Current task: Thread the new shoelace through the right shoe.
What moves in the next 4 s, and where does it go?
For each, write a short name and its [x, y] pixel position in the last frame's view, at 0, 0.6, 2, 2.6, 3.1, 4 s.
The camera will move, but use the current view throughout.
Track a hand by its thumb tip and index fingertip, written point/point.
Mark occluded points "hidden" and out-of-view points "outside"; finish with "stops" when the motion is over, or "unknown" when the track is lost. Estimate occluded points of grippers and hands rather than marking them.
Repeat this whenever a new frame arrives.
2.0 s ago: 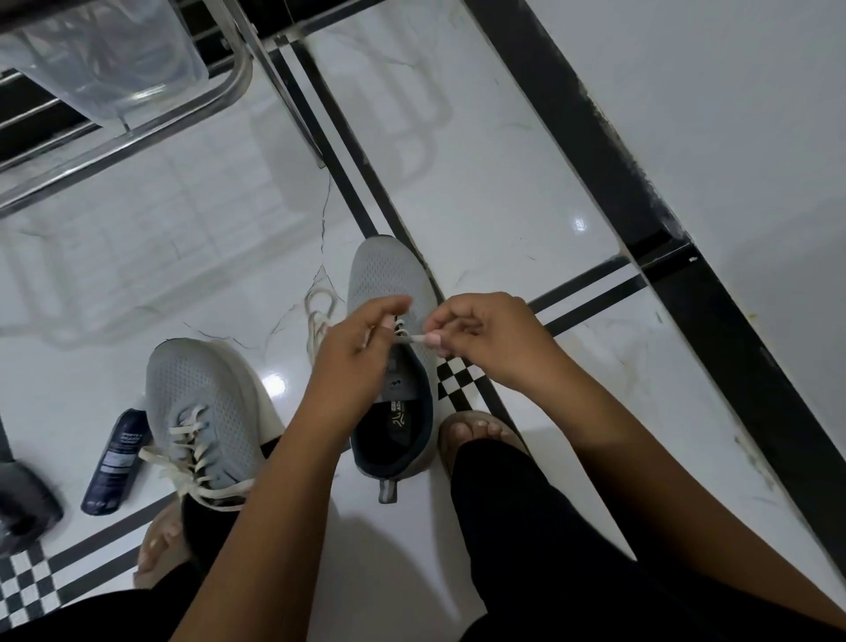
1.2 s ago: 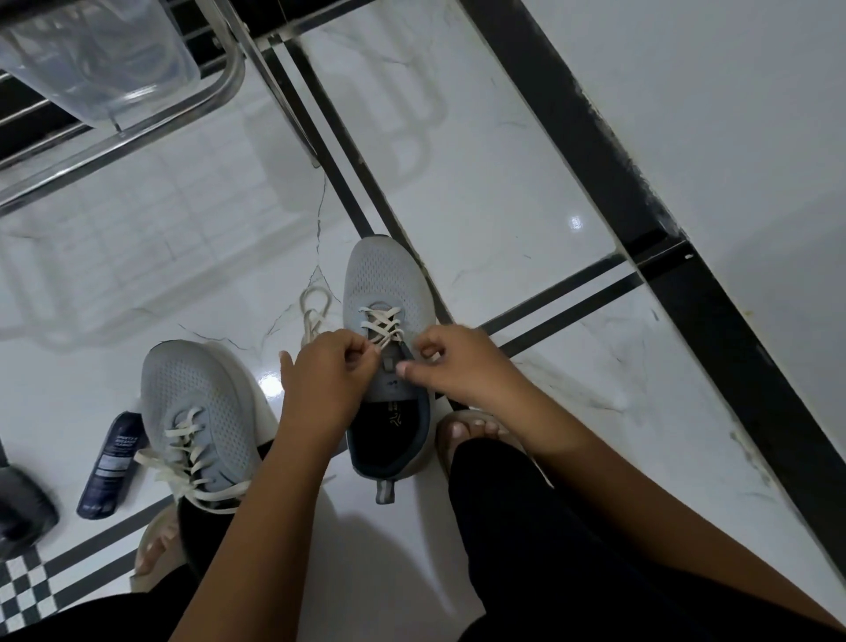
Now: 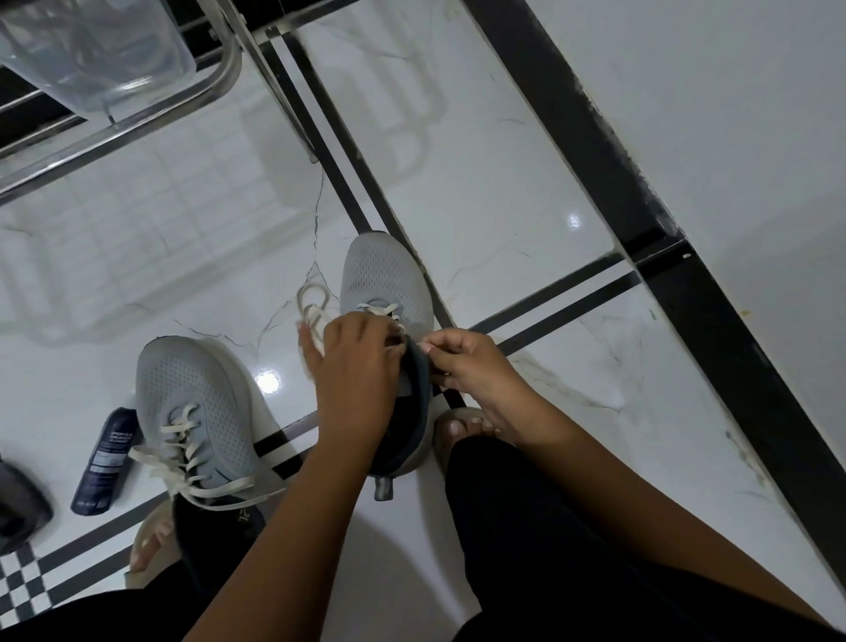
grey knit sneaker: [397, 355] [385, 355] [386, 357] [379, 356] [380, 352] [390, 355]
white flat shoelace: [382, 312] [379, 330] [380, 332] [376, 326] [378, 323] [383, 334]
left hand: [398, 346]/[387, 330] [350, 378]/[306, 370] [342, 350]/[332, 355] [336, 373]/[346, 368] [337, 373]/[347, 368] [260, 375]/[278, 370]
right hand: [422, 347]/[413, 348] [621, 265]/[614, 259] [422, 329]/[431, 329] [376, 360]/[371, 364] [365, 373]/[363, 379] [409, 381]/[440, 385]

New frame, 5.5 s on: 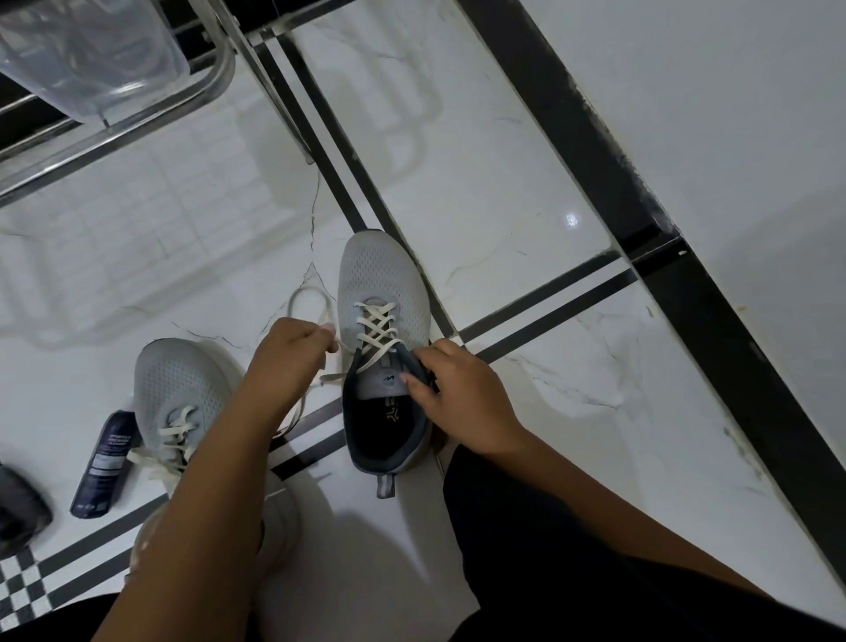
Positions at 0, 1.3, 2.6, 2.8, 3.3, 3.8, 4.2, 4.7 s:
left hand: [331, 323]/[340, 351] [281, 322]/[283, 331] [392, 359]/[389, 360] [394, 357]/[391, 357] [399, 358]/[376, 334] [347, 380]/[310, 373] [355, 368]/[337, 345] [325, 369]/[329, 381]
right hand: [402, 371]/[409, 359] [497, 327]/[485, 324] [419, 366]/[403, 352] [418, 367]/[402, 349] [424, 355]/[417, 351] [531, 321]/[517, 309] [440, 334]/[439, 343] [439, 355]/[443, 362]

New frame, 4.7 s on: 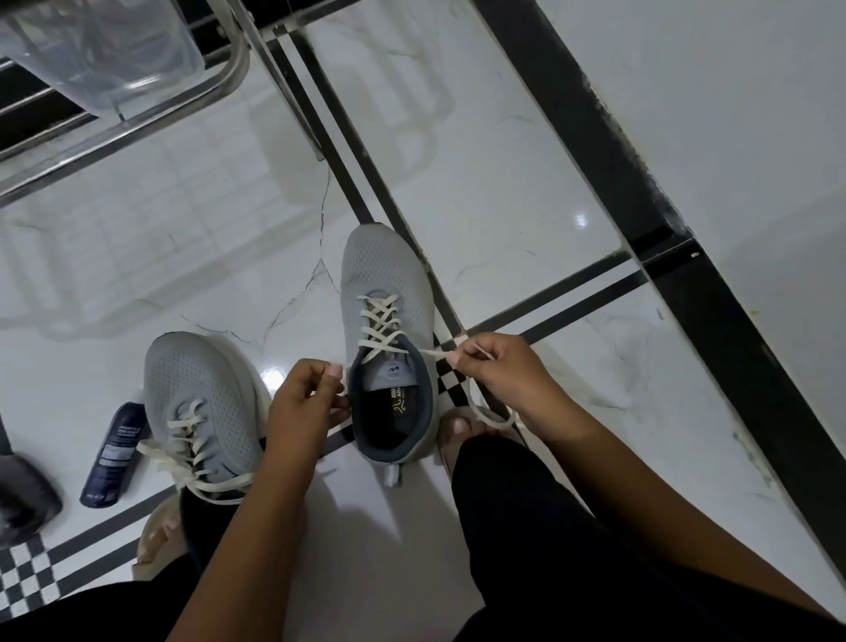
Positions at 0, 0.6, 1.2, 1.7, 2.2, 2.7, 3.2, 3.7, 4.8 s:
grey knit sneaker: [390, 345] [390, 345] [390, 345] [386, 380] [378, 395] [363, 402] [355, 408] [343, 430] [369, 340]
white flat shoelace: [382, 331] [383, 331] [358, 361] [333, 423] [323, 431] [328, 418] [330, 410] [328, 415] [369, 335]
left hand: [334, 365]/[337, 377] [342, 363]/[345, 383] [288, 279]/[277, 346] [183, 184]/[143, 195] [233, 137]/[235, 153] [237, 138]/[244, 141] [282, 190]/[285, 189] [288, 168]/[293, 191] [317, 430]/[306, 393]
right hand: [448, 353]/[451, 360] [422, 346]/[430, 346] [368, 189]/[344, 194] [282, 86]/[279, 105] [219, 119]/[177, 112] [189, 107]/[164, 55] [216, 126]/[176, 114] [208, 106]/[158, 107] [347, 409]/[362, 398]

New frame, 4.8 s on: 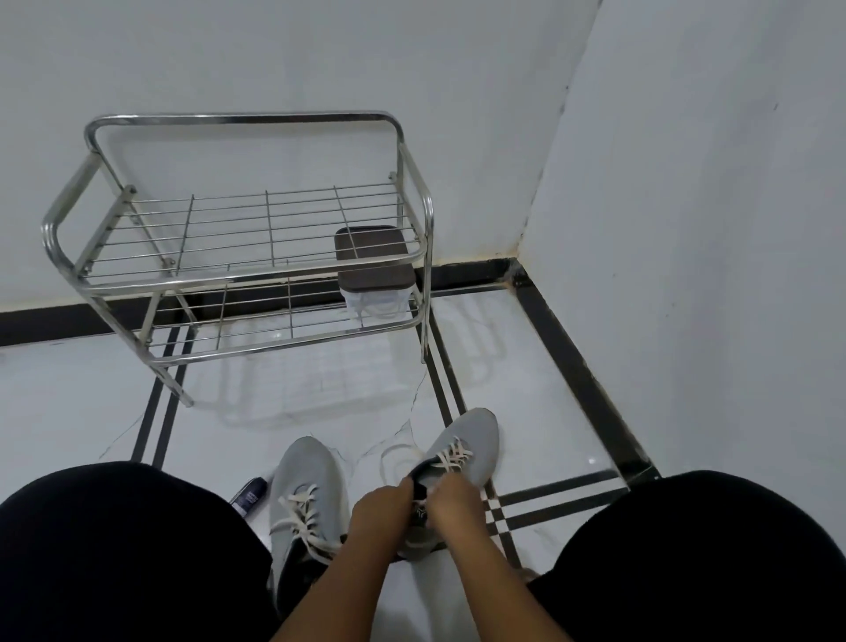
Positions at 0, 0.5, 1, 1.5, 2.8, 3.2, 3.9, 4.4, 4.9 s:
grey knit sneaker: [440, 471] [397, 556] [391, 571] [403, 576] [406, 614] stops
white flat shoelace: [452, 458] [395, 543] [386, 549] [402, 552] [398, 562] [396, 586] stops
left hand: [402, 515]/[399, 489] [418, 610]/[413, 611] [361, 587]/[367, 587] [381, 582]/[377, 601] [386, 480]/[384, 497] [404, 439]/[403, 440] [410, 449]/[401, 417] [416, 454]/[419, 451] [411, 448]/[414, 447]
right hand: [429, 501]/[435, 501] [463, 530]/[452, 515] [431, 572]/[428, 573] [431, 575]/[431, 574] [434, 485]/[441, 466] [412, 428]/[410, 421] stops

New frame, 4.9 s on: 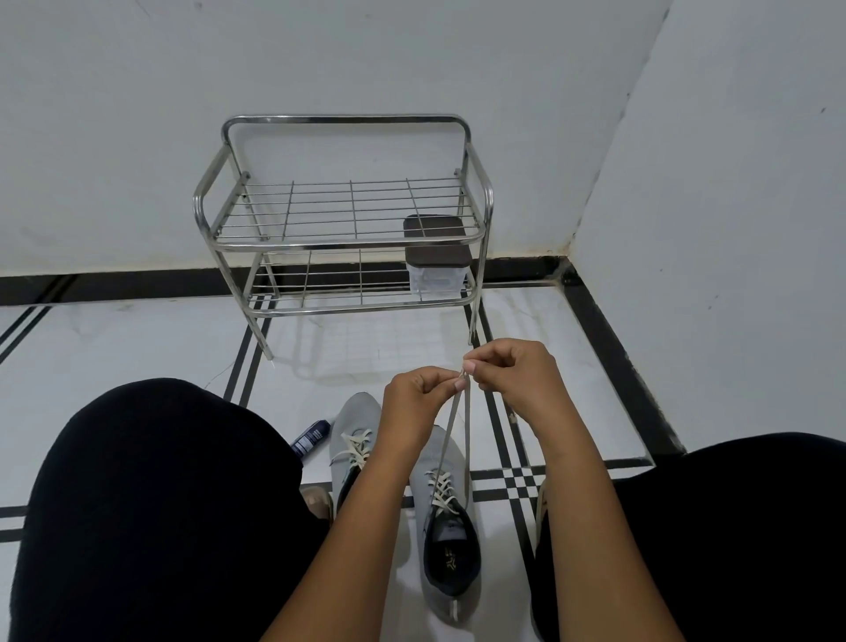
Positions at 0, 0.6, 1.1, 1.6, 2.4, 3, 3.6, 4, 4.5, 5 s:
grey knit sneaker: [446, 519] [443, 513] [440, 506] [443, 500] stops
left hand: [463, 378]/[466, 378] [463, 373]/[466, 377] [460, 372]/[462, 375] [458, 368]/[459, 366] [446, 427]/[459, 429] [327, 451]/[306, 447] [424, 492]/[422, 497] [414, 510]/[410, 517] [407, 499]/[413, 494] [418, 485]/[423, 484]
right hand: [466, 362]/[465, 358] [467, 359]/[463, 355] [488, 367]/[479, 357] [444, 406]/[433, 410] [460, 420]/[455, 418] [544, 504]/[552, 501] [455, 499]/[452, 503] [473, 500]/[474, 511] [481, 489]/[478, 487] [476, 477]/[470, 481]

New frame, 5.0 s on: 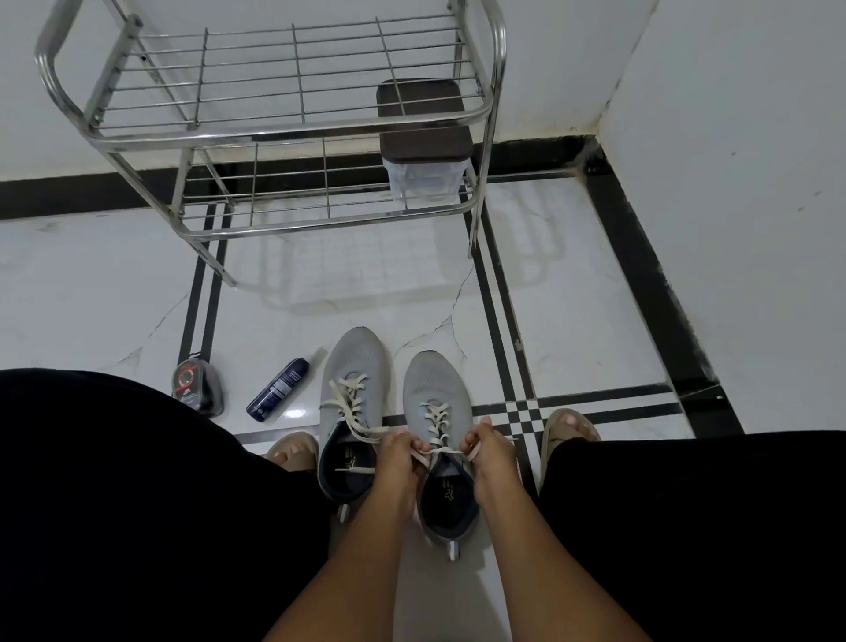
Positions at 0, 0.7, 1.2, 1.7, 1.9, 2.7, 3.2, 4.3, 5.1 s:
white flat shoelace: [438, 434] [437, 440] [438, 439] [437, 432] [436, 431] [431, 440] [430, 444] [436, 457] [430, 450]
left hand: [411, 436]/[415, 439] [417, 430]/[430, 435] [427, 444]/[438, 431] [431, 441]/[442, 441] [441, 447]/[448, 447] [434, 451]/[427, 441] [431, 460]/[417, 443] [431, 465]/[443, 471] [415, 466]/[411, 467]
right hand: [477, 423]/[470, 431] [458, 434]/[452, 430] [446, 449]/[438, 426] [447, 440]/[443, 437] [446, 442]/[442, 439] [437, 445]/[428, 449] [444, 449]/[445, 447] [445, 455]/[457, 461] [464, 450]/[458, 468]

